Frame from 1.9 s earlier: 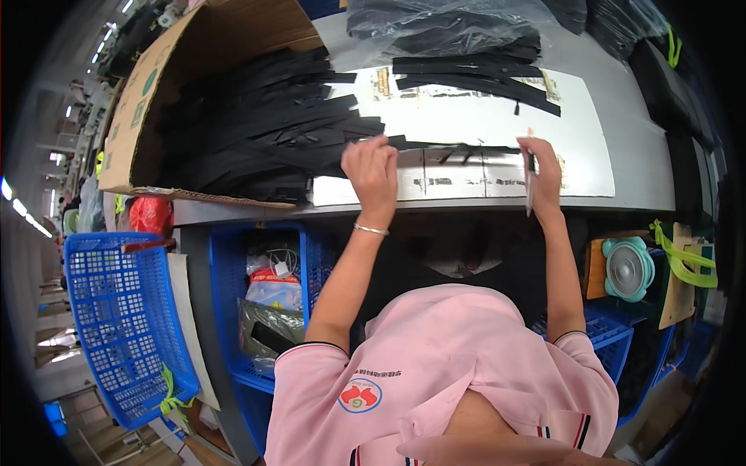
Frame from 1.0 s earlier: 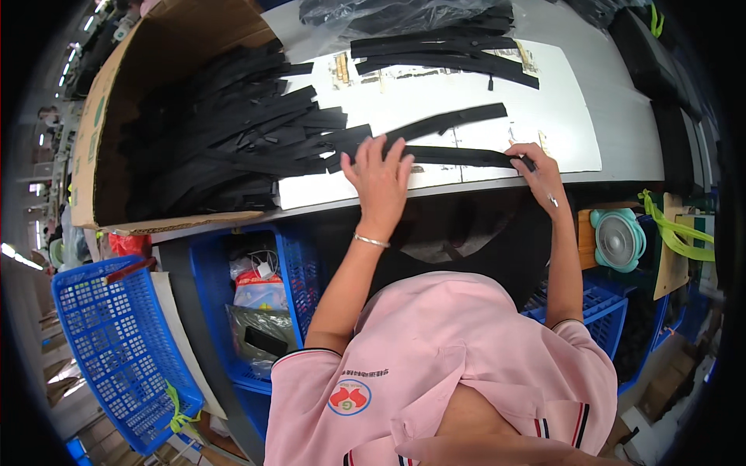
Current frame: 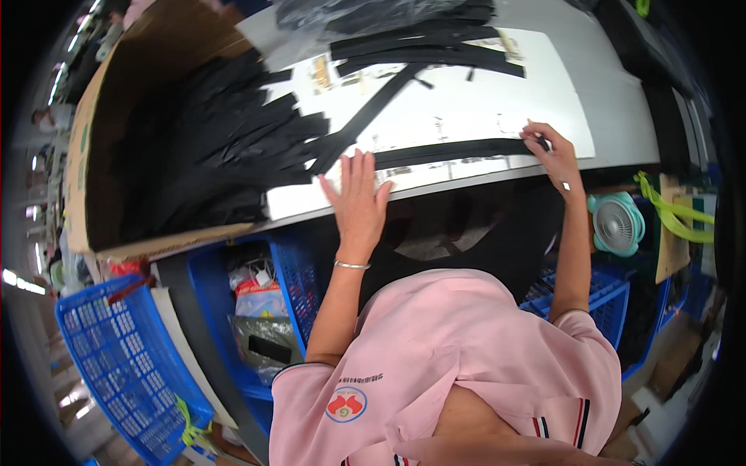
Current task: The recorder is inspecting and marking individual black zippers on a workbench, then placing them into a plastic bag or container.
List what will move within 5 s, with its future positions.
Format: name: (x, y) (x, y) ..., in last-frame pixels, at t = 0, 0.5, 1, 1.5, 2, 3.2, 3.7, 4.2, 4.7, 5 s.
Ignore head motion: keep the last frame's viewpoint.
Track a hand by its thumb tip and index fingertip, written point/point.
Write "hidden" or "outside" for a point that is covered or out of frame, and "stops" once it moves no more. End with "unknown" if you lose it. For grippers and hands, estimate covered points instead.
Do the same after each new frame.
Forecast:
clear pen with black grip: (552, 161) (523, 189) (527, 186) (539, 177) (432, 138) (401, 146) (473, 126) (465, 129) (465, 131) (458, 132)
right hand: (525, 142)/(523, 129) (516, 162)/(523, 148) (515, 159)/(521, 144) (526, 151)/(525, 137) (396, 142)/(391, 143) (379, 159)/(381, 158) (444, 128)/(446, 137) (441, 133)/(444, 134) (440, 132)/(443, 134) (436, 139)/(441, 144)

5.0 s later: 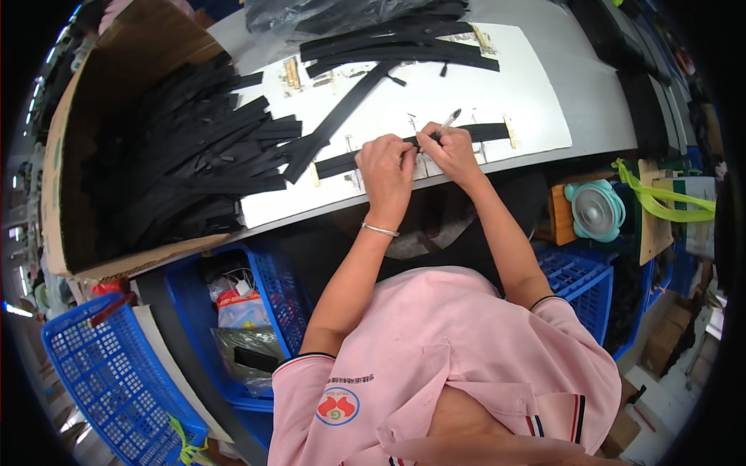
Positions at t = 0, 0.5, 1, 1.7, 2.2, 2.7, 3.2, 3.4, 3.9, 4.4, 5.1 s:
black zipper: (414, 143) (414, 144) (415, 147) (417, 147) (413, 143) (393, 93) (396, 80) (408, 81) stops
black zipper: (339, 114) (339, 114) (339, 114) (339, 114) (336, 116) (329, 131) (389, 149) (391, 152) (412, 141) stops
clear pen with black grip: (441, 129) (515, 117) (501, 122) (499, 124) (504, 130) (471, 106) (491, 122) (508, 162) (499, 173) (500, 180) (454, 146)
left hand: (413, 152)/(410, 149) (411, 154)/(408, 151) (465, 142)/(464, 134) (468, 141)/(467, 134) (379, 96)/(373, 81) (361, 100)/(363, 100) (417, 154)/(415, 141) (419, 157)/(418, 143) (407, 172)/(391, 145) (355, 186)/(334, 162) (364, 186)/(342, 160)
right hand: (419, 136)/(424, 141) (485, 113)/(479, 122) (481, 117)/(477, 125) (478, 124)/(476, 132) (479, 120)/(475, 122) (448, 98)/(463, 90) (474, 105)/(477, 96) (498, 139)/(505, 128) (489, 152)/(497, 134) (492, 157)/(500, 141) (422, 141)/(414, 133)

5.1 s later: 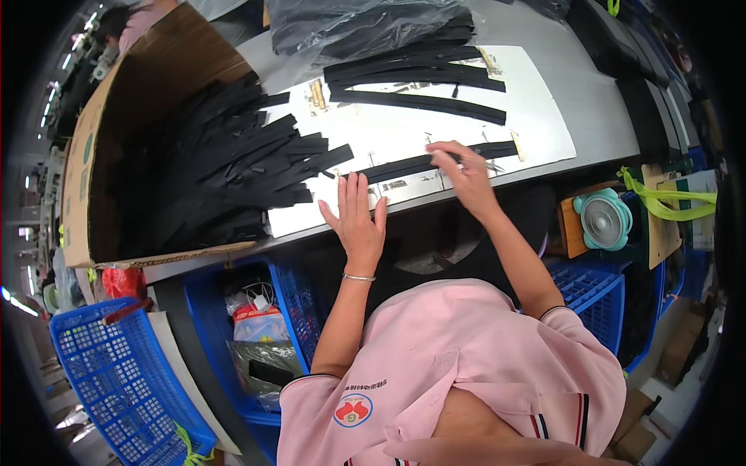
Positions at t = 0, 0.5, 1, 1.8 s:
clear pen with black grip: (465, 160) (407, 155) (403, 156) (467, 139)
right hand: (436, 156)/(428, 148) (384, 164)/(388, 167) (382, 171)/(392, 178) (442, 142)/(442, 148)

